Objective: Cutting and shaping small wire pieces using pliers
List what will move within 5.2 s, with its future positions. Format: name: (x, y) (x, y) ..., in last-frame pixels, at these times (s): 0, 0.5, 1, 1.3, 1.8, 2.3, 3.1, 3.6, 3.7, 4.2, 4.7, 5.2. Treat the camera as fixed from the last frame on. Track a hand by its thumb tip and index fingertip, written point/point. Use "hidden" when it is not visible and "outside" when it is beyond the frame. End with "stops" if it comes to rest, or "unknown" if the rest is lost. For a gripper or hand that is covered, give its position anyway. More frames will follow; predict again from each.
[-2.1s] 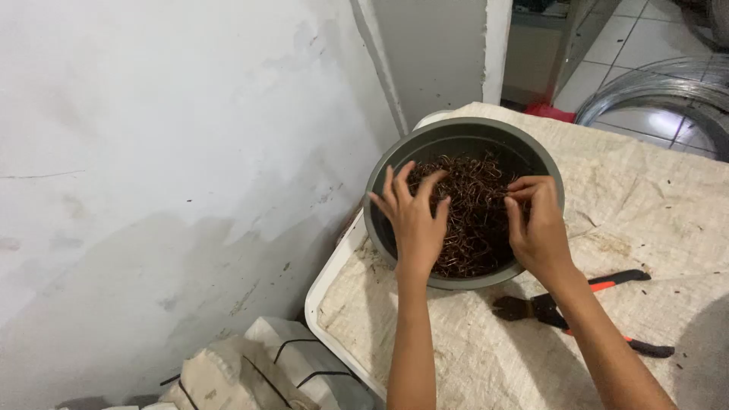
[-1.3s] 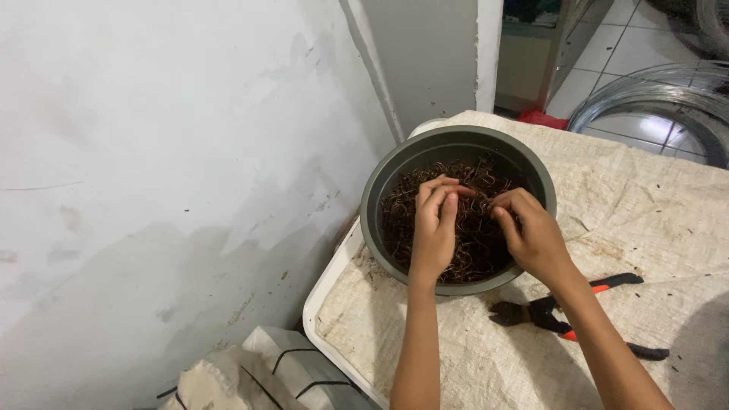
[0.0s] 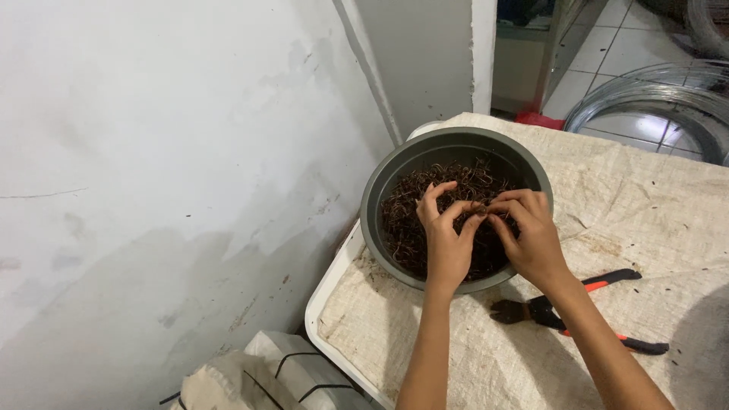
bent copper wire hook: (483, 210) (483, 211) (493, 206) (620, 202) outside hidden hidden hidden hidden hidden hidden hidden
left hand: (482, 212)/(479, 213) (482, 215)/(478, 214) (483, 212)/(477, 213) (597, 221)/(588, 221) outside (603, 245)/(600, 218) (447, 217)/(442, 209) (449, 214)/(445, 205) (452, 218)/(450, 208) (447, 221)/(446, 218) (442, 205)/(439, 209) (447, 191)/(443, 187)
right hand: (492, 215)/(490, 212) (489, 217)/(489, 213) (529, 199)/(528, 194) (638, 237)/(625, 230) outside (604, 271)/(606, 251) (491, 215)/(493, 205) (497, 198)/(501, 177) (486, 208)/(475, 193) (481, 213)/(484, 203) (486, 205)/(486, 196) (495, 201)/(494, 186)

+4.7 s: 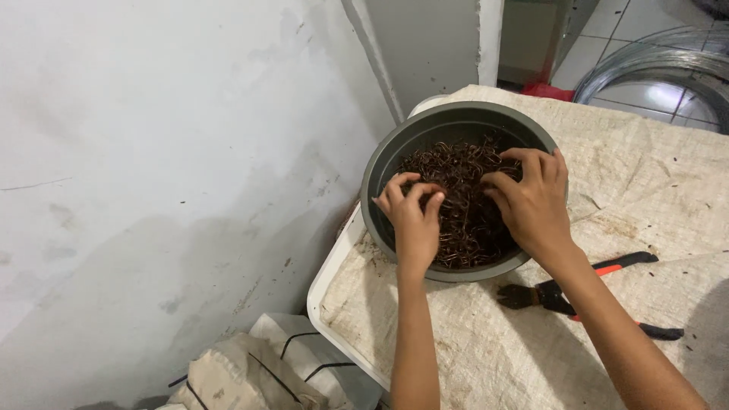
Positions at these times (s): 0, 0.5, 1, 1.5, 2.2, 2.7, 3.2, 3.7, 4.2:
bent copper wire hook: hidden hidden hidden hidden (461, 189) (472, 181) (476, 179) (509, 193) (619, 191)
left hand: (441, 190)/(437, 194) (446, 175)/(442, 172) (432, 217)/(427, 216) (432, 203)/(426, 204) (455, 182)/(443, 194) (472, 179)/(460, 190) (459, 190)/(456, 187) (507, 203)/(502, 207) (593, 216)/(588, 223)
right hand: (488, 189)/(488, 180) (498, 185)/(496, 169) (447, 220)/(451, 212) (449, 210)/(449, 204) (464, 200)/(458, 188) (470, 190)/(466, 182) (487, 175)/(478, 181) (512, 193)/(499, 186) (582, 305)/(603, 259)

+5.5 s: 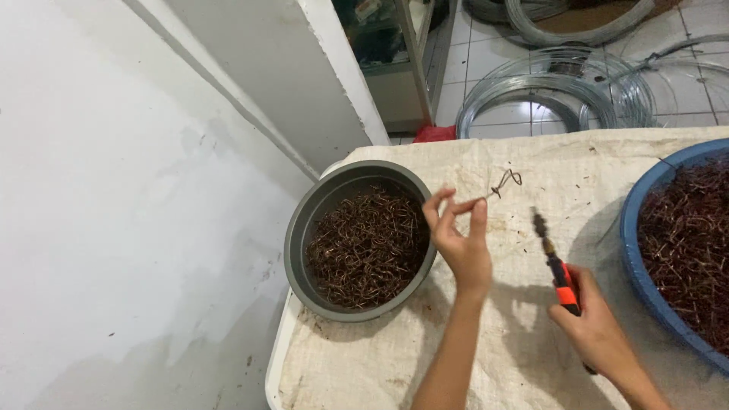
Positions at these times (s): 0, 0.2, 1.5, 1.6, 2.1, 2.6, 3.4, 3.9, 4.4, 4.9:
black and orange cutting pliers: (560, 279) (562, 275) (555, 260) (554, 259) (535, 265) (538, 264) (535, 268) (532, 270) (531, 269) (533, 254)
bent copper wire hook: (503, 182) (510, 189) (498, 190) (500, 186) (504, 187) (506, 192) (503, 197) (506, 199) (504, 197) (506, 183)
left hand: (481, 201)/(479, 205) (489, 208)/(489, 210) (476, 210)/(479, 208) (482, 209)/(481, 209) (492, 212)/(494, 210) (508, 215)/(507, 220) (502, 217)/(500, 217) (504, 222)/(504, 223) (507, 223)/(504, 220) (557, 261)/(519, 221)
right hand: (554, 309)/(556, 273) (554, 309)/(540, 276) (547, 308)/(535, 284) (548, 308)/(547, 302) (533, 307)/(541, 270) (538, 306)/(551, 270) (535, 309)/(545, 271) (531, 313)/(526, 278) (527, 308)/(526, 293) (525, 297)/(530, 295)

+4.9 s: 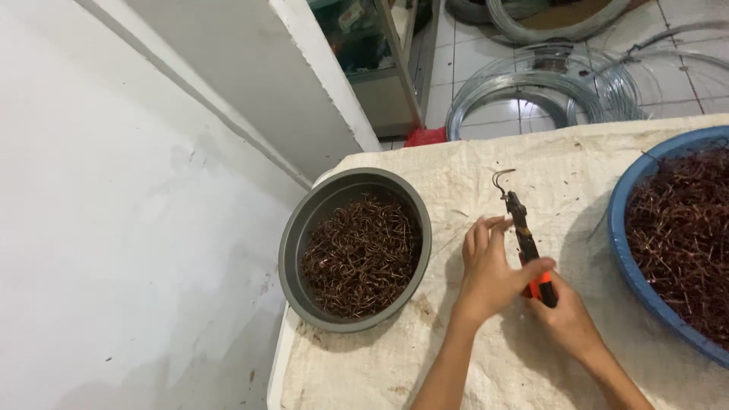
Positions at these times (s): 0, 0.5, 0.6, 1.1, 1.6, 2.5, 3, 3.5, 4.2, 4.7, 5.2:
black and orange cutting pliers: (530, 253) (529, 255) (528, 255) (540, 254) (543, 267) (552, 281) (543, 287) (543, 276) (541, 293) (515, 272) (484, 267)
bent copper wire hook: (499, 183) (498, 185) (495, 187) (517, 183) (514, 194) (508, 224) (502, 231) (497, 236) hidden hidden hidden
left hand: (552, 259)/(513, 221) (561, 278)/(535, 268) (559, 273)/(532, 265) (569, 277)/(540, 269) (507, 234)/(491, 203) (514, 206)/(503, 217) (504, 211)/(491, 226) (497, 213)/(487, 224) (595, 174)/(575, 154) (414, 224)/(407, 206) (348, 248)/(350, 240)
right hand: (525, 296)/(530, 293) (532, 296)/(534, 296) (529, 293)/(529, 295) (543, 295)/(536, 292) (527, 294)/(535, 297) (546, 315)/(551, 314) (531, 321)/(557, 333) (537, 304)/(518, 311) (534, 319)/(513, 317) (521, 320)/(490, 303) (491, 320)/(458, 287)

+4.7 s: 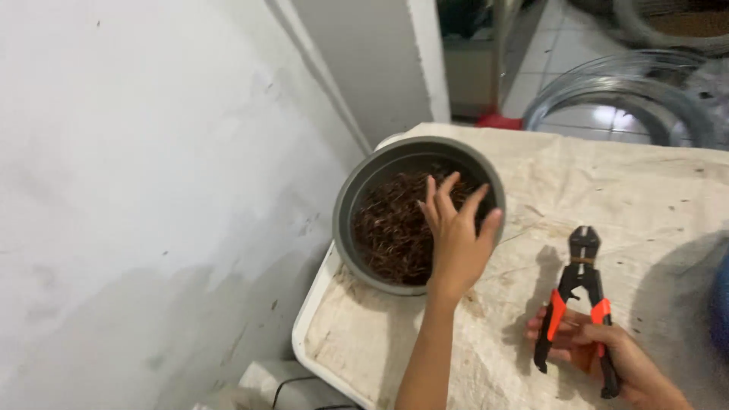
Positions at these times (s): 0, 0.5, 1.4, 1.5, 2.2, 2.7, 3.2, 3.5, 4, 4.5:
black and orange cutting pliers: (580, 289) (554, 276) (548, 265) (551, 266) (554, 274) (551, 277) (550, 277) (553, 275) (532, 281) (497, 287)
bent copper wire hook: hidden hidden hidden hidden hidden hidden hidden hidden (393, 215) (405, 230)
left hand: (494, 211)/(488, 190) (409, 217)/(413, 210) (403, 200)/(398, 203) (402, 199)/(396, 203) (404, 211)/(402, 213) (402, 221)/(404, 218) (408, 232)/(409, 231) (393, 213)/(393, 215) (387, 214)/(385, 216) (394, 232)/(395, 233)
right hand: (572, 339)/(539, 312) (546, 330)/(516, 288) (560, 291)/(517, 243) (551, 300)/(511, 251) (546, 330)/(515, 289) (545, 333)/(514, 291) (547, 335)/(513, 289) (551, 333)/(517, 289) (545, 345)/(505, 303) (525, 340)/(482, 315)

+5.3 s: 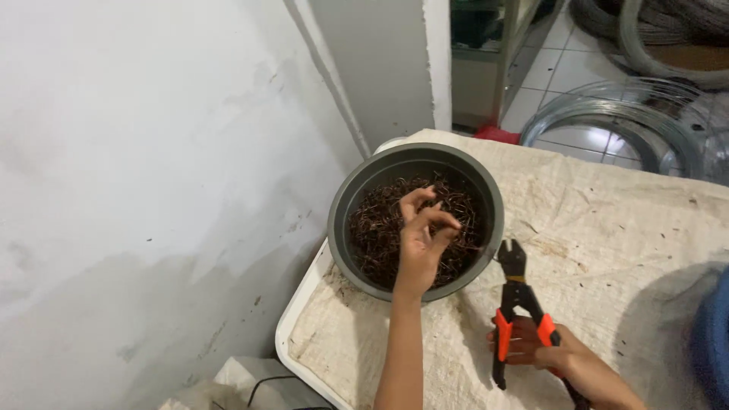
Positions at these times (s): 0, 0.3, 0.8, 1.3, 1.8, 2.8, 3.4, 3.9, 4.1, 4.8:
black and orange cutting pliers: (519, 303) (564, 314) (607, 343) (600, 347) (599, 342) (588, 334) (605, 339) stops
bent copper wire hook: (466, 243) (538, 253) (593, 276) (583, 275) (588, 274) (566, 292) (569, 277) (583, 276) (589, 271) (604, 265)
left hand: (455, 225)/(456, 228) (535, 237)/(537, 236) (592, 260)/(592, 260) (589, 258)/(589, 259) (595, 259)/(596, 258) (578, 261)/(588, 257) (568, 277)/(569, 270) (585, 259)/(583, 254) (594, 260)/(590, 258) (607, 261)/(599, 265)
right hand: (535, 361)/(499, 327) (569, 381)/(532, 338) (621, 398)/(603, 373) outside/(574, 367) (603, 403)/(563, 359) (585, 387)/(564, 351) (596, 393)/(562, 346) (593, 395)/(565, 353) (593, 400)/(576, 381) (597, 403)/(570, 376)

